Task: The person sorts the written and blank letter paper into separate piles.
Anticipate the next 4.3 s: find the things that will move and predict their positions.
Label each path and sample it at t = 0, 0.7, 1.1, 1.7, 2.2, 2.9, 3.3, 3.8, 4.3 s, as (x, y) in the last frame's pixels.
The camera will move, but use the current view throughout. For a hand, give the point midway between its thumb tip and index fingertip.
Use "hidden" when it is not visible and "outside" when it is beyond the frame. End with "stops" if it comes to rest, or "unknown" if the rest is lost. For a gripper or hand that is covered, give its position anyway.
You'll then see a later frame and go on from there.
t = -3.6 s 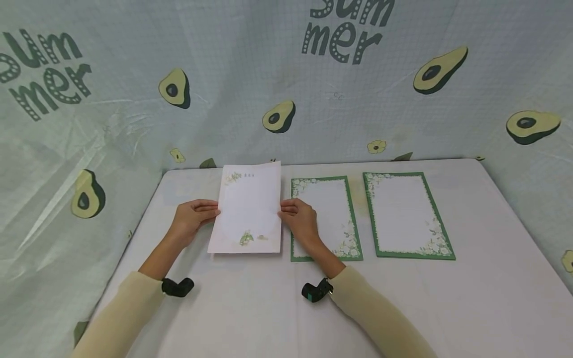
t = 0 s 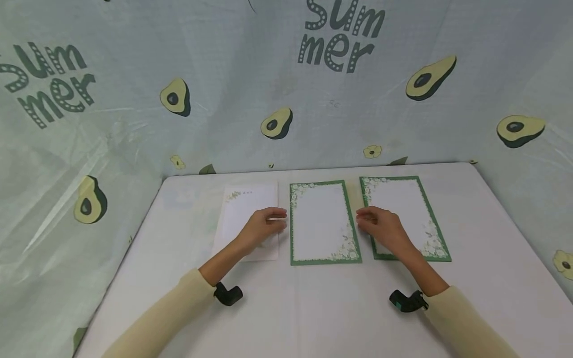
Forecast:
green-bordered blank letter sheet: (322, 222) (321, 222) (321, 223) (323, 223) (323, 219) (327, 214) (335, 211) (344, 211) (355, 210)
left hand: (282, 219) (285, 218) (285, 215) (290, 215) (290, 213) (293, 211) (299, 210) (307, 208) (319, 209)
right hand: (354, 216) (349, 217) (348, 217) (345, 214) (348, 212) (353, 207) (360, 206) (372, 205) (383, 206)

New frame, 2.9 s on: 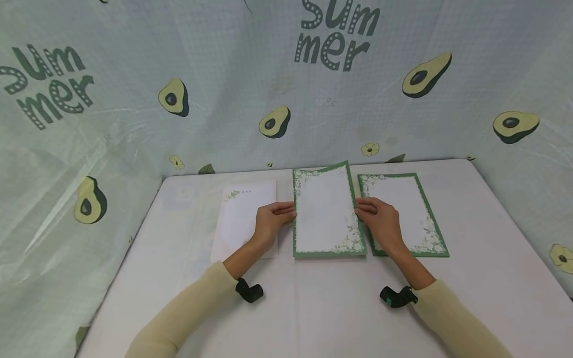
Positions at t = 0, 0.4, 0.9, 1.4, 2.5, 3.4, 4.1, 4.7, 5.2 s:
green-bordered blank letter sheet: (326, 212) (333, 209) (342, 209) (353, 208) (365, 204) (382, 205) (397, 203) (404, 203) (404, 206)
left hand: (291, 209) (297, 208) (306, 206) (317, 207) (328, 204) (343, 203) (357, 202) (366, 203) (367, 204)
right hand: (352, 205) (358, 203) (370, 202) (381, 203) (393, 200) (414, 203) (430, 201) (437, 201) (437, 201)

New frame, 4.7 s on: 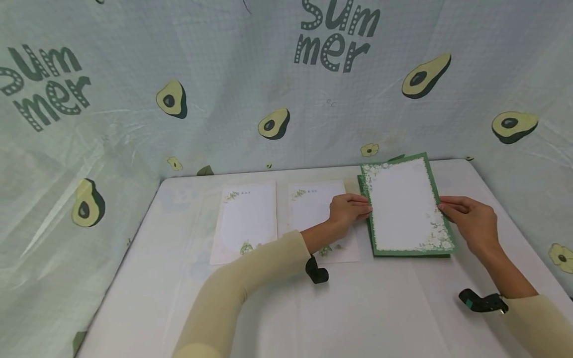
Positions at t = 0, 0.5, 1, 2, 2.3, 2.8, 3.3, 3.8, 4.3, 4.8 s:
left hand: (367, 204) (368, 205) (365, 207) (333, 201) (308, 202) (283, 211) stops
right hand: (438, 202) (437, 203) (431, 205) (432, 202) (413, 206) (364, 212) (350, 211) (346, 214) (342, 210) (345, 208)

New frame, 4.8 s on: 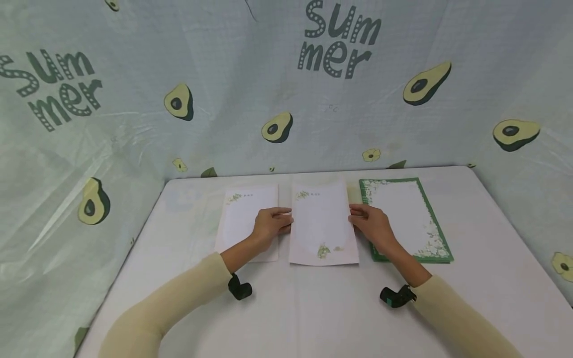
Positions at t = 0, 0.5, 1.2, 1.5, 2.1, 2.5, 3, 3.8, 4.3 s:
pale pink letter sheet with writing: (321, 223) (323, 222) (321, 216) (319, 215) (316, 215) (311, 215) (304, 213) (288, 213) (276, 212)
left hand: (288, 215) (291, 216) (287, 212) (285, 211) (280, 210) (276, 210) (269, 208) (253, 209) (242, 208)
right hand: (346, 211) (349, 211) (348, 208) (346, 207) (342, 207) (339, 206) (331, 205) (314, 205) (302, 205)

